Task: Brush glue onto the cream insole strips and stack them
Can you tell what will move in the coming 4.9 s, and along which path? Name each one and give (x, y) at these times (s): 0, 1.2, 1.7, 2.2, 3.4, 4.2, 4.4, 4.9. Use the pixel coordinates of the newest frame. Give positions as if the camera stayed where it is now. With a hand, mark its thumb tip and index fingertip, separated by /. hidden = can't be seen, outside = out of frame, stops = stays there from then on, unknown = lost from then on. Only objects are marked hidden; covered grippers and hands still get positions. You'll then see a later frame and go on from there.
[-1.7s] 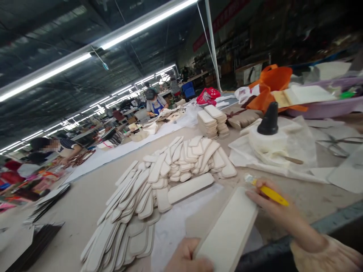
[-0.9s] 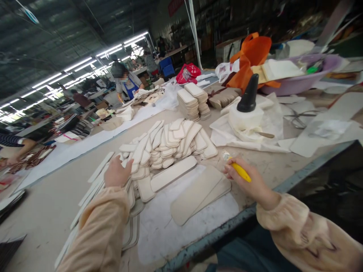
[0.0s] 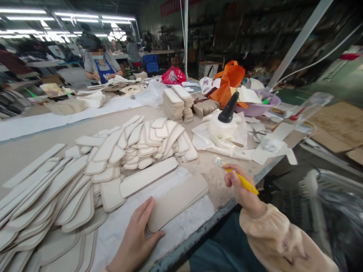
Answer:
yellow-handled glue brush: (238, 178) (242, 144) (240, 142) (227, 189) (217, 179) (201, 195) (216, 183) (199, 195)
left hand: (157, 228)/(152, 202) (154, 229)/(153, 203) (153, 229)/(150, 203) (157, 233)/(144, 199) (155, 229)/(145, 200) stops
right hand: (230, 171)/(224, 168) (232, 141)/(233, 145) (232, 141)/(233, 142) (222, 192)/(216, 189) (210, 176)/(209, 178) (193, 192)/(192, 197) (207, 180)/(211, 193) (194, 196)/(192, 190)

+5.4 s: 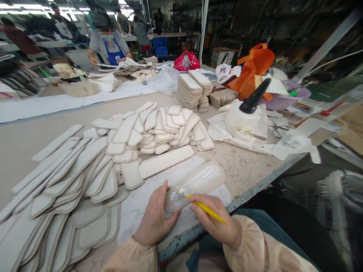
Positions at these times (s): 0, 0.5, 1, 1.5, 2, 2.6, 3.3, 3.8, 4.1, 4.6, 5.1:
yellow-handled glue brush: (203, 207) (199, 207) (199, 197) (249, 174) (274, 181) (279, 180) (270, 182) (267, 181) (262, 179) (248, 183) (237, 169)
cream insole strip: (166, 161) (166, 161) (166, 161) (166, 161) (166, 161) (173, 157) (172, 159) (168, 154) (200, 178) (211, 218) (199, 184)
left hand: (176, 209)/(167, 182) (177, 211)/(166, 181) (176, 209)/(166, 181) (175, 210)/(168, 183) (162, 172)/(162, 165) (158, 168)/(158, 167) (158, 164)/(156, 163) (152, 159)/(152, 162) (177, 187)/(175, 189) (198, 225)/(195, 217) (172, 196)/(166, 190)
right hand: (195, 209)/(190, 201) (188, 209)/(183, 204) (196, 194)/(190, 194) (245, 171)/(238, 170) (263, 175)/(256, 170) (268, 177)/(262, 169) (260, 178)/(254, 172) (257, 178)/(252, 171) (249, 185)/(254, 175) (232, 181)/(242, 176) (222, 168)/(229, 165)

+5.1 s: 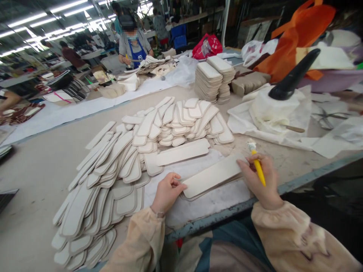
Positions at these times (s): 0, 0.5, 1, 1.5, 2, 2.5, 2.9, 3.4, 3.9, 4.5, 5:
yellow-handled glue brush: (258, 164) (252, 164) (252, 163) (249, 163) (249, 162) (226, 175) (245, 165) (268, 161) (309, 139) (301, 144) (298, 149)
beige backing strip: (213, 179) (213, 179) (213, 179) (213, 179) (213, 179) (213, 179) (213, 179) (213, 180) (247, 179) (254, 190) (249, 195)
cream insole strip: (212, 176) (212, 175) (212, 176) (213, 175) (213, 175) (212, 177) (216, 176) (220, 179) (261, 182) (272, 194) (261, 197)
left hand: (186, 185)/(181, 179) (188, 186)/(182, 180) (187, 185)/(182, 180) (186, 185)/(182, 181) (186, 185)/(183, 181) (186, 185)/(184, 181) (186, 185)/(184, 181) (191, 184)/(191, 172) (235, 204)/(232, 198) (248, 214)/(242, 208) (245, 209)/(239, 202)
right hand: (239, 163)/(248, 159) (236, 163)/(245, 160) (238, 162)/(245, 159) (238, 162)/(242, 161) (239, 162)/(241, 158) (217, 182)/(222, 173) (237, 167)/(240, 163) (245, 162)/(256, 157) (279, 142)/(292, 135) (278, 149)/(288, 141) (273, 153)/(282, 144)

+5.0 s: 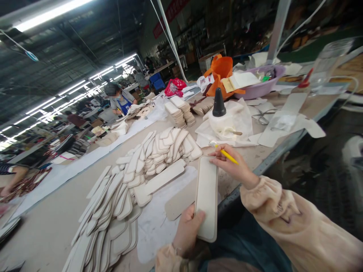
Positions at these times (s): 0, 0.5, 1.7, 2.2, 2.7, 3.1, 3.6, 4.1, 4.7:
yellow-handled glue brush: (225, 153) (221, 154) (210, 160) (215, 158) (217, 159) (217, 164) (189, 201) (187, 198) (204, 188)
beige backing strip: (207, 199) (204, 201) (198, 211) (161, 193) (130, 165) (130, 168) stops
cream insole strip: (207, 198) (205, 201) (199, 210) (162, 192) (130, 164) (130, 168) stops
left hand: (205, 212)/(207, 208) (203, 211)/(206, 210) (193, 207)/(200, 213) (154, 188)/(160, 188) (127, 160)/(127, 162) (166, 207)/(160, 189) (174, 219)/(162, 197) stops
right hand: (211, 161)/(217, 152) (207, 162)/(212, 154) (199, 170)/(204, 162) (204, 163)/(209, 157) (206, 162)/(209, 157) (210, 162)/(207, 162) (183, 202)/(182, 204) (179, 196)/(181, 201) (194, 186)/(197, 188)

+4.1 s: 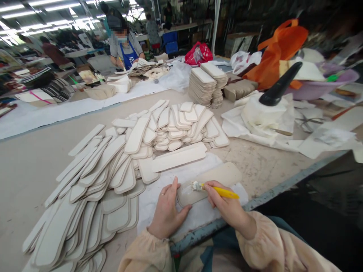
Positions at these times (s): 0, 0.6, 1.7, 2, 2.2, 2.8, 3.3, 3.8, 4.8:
yellow-handled glue brush: (216, 190) (246, 186) (238, 190) (215, 209) (226, 191) (214, 200) (258, 178) (226, 209) (319, 184)
left hand: (186, 206)/(176, 178) (187, 205)/(176, 178) (186, 204)/(176, 177) (187, 205)/(176, 178) (189, 207)/(174, 178) (189, 206)/(174, 176) (188, 206)/(176, 177) (187, 207)/(177, 179) (171, 158)/(173, 160)
right hand: (207, 186)/(204, 191) (233, 180)/(229, 182) (231, 188)/(229, 184) (205, 207)/(199, 208) (214, 185)/(209, 187) (206, 196)/(202, 198) (246, 172)/(244, 177) (219, 209)/(212, 207) (303, 174)/(292, 170)

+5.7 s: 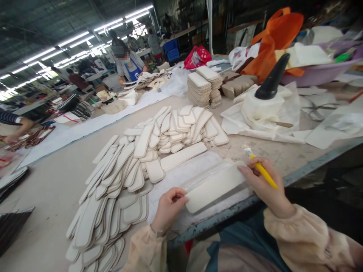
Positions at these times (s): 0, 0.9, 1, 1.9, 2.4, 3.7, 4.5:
yellow-handled glue brush: (260, 168) (245, 163) (244, 162) (241, 163) (209, 185) (256, 148) (299, 132)
beige backing strip: (208, 177) (208, 177) (208, 177) (208, 177) (208, 177) (213, 176) (271, 192)
cream insole strip: (216, 187) (208, 180) (206, 181) (205, 182) (206, 182) (211, 175) (264, 190)
left hand: (188, 199)/(186, 198) (184, 187)/(180, 187) (184, 187)/(180, 187) (184, 187)/(179, 187) (184, 187)/(179, 188) (201, 181)/(198, 170) (259, 187)/(252, 189)
right hand: (242, 167)/(250, 164) (230, 164)/(236, 160) (231, 164)/(236, 160) (231, 164)/(236, 160) (200, 199)/(203, 187) (233, 154)/(240, 148) (279, 140)/(283, 132)

